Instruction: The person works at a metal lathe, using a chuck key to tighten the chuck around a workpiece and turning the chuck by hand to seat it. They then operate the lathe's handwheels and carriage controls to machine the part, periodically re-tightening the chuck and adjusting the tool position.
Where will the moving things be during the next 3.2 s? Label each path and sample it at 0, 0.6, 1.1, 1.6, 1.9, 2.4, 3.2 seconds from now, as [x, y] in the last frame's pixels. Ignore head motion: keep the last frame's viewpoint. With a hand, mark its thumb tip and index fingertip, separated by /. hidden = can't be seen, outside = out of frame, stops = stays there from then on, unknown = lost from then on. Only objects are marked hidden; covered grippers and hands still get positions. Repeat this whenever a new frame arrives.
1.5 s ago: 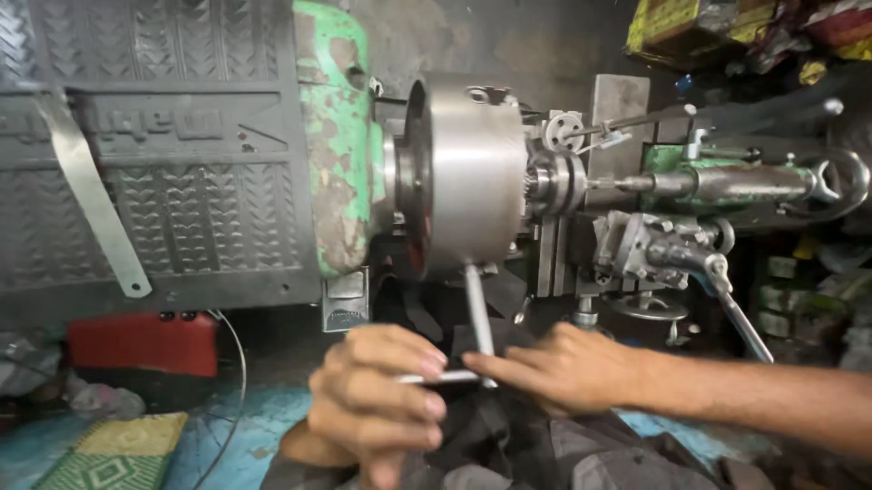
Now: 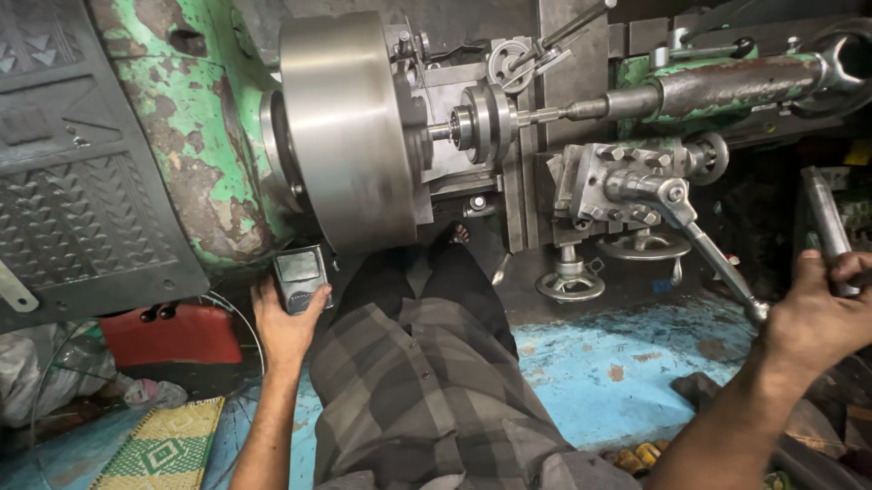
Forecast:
steel T-handle chuck key: [831, 234] [791, 241] [780, 256] [499, 340] [378, 290] hidden hidden
left hand: [326, 291]/[271, 270] [337, 287]/[282, 263] [337, 279]/[295, 251] [478, 323]/[477, 323] [398, 290]/[389, 287] [352, 229]/[339, 215] [445, 157]/[451, 154]
right hand: [805, 265]/[828, 277] [766, 265]/[788, 278] [771, 261]/[774, 254] [678, 385]/[656, 356] outside [868, 17]/[860, 23] outside

